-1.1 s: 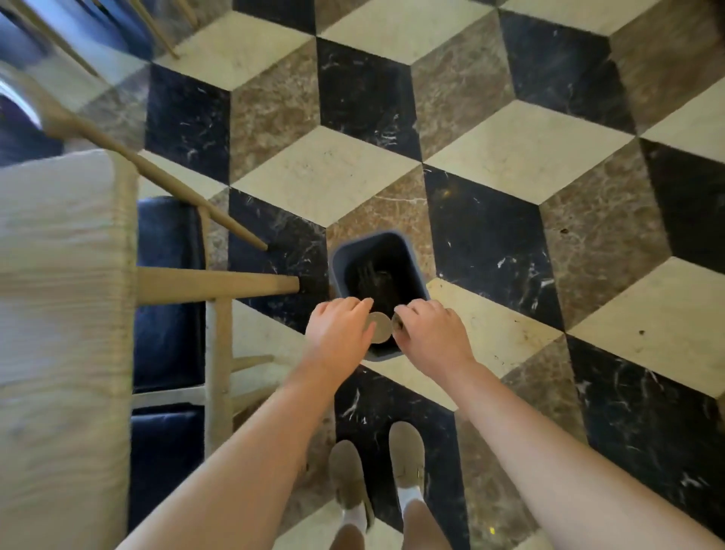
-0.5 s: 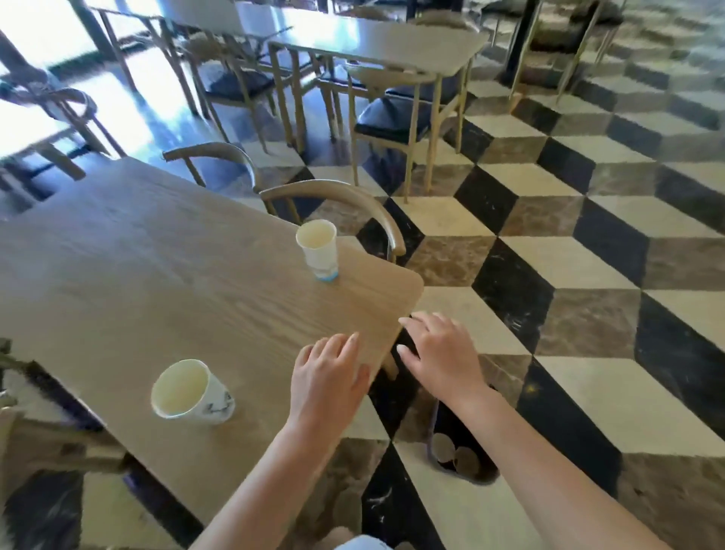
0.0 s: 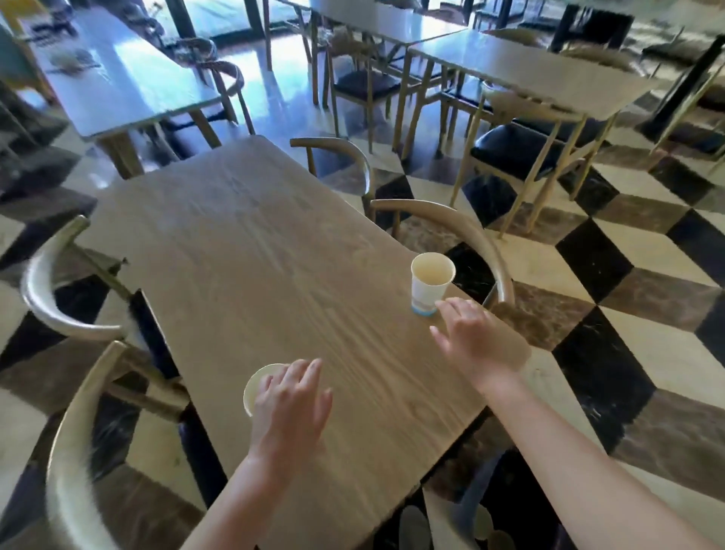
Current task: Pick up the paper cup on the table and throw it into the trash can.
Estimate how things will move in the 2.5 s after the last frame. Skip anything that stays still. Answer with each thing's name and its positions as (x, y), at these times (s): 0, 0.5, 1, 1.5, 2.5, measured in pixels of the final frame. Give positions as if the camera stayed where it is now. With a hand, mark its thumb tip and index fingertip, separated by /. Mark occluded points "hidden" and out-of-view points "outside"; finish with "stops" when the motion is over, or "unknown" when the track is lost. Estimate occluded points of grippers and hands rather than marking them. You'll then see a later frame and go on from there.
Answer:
white paper cup with blue base: (429, 284) (427, 283) (420, 296) (504, 377) (577, 516)
white paper cup with dark print: (270, 395) (274, 401) (298, 398) (428, 384) (527, 464)
left hand: (327, 392)/(315, 373) (301, 440)/(296, 410) (309, 441)/(317, 422) (429, 403)/(436, 404) (519, 483)/(534, 479)
right hand: (438, 343)/(444, 316) (440, 309)/(434, 285) (443, 317)/(443, 315) (519, 404)/(522, 404) (585, 546)/(592, 539)

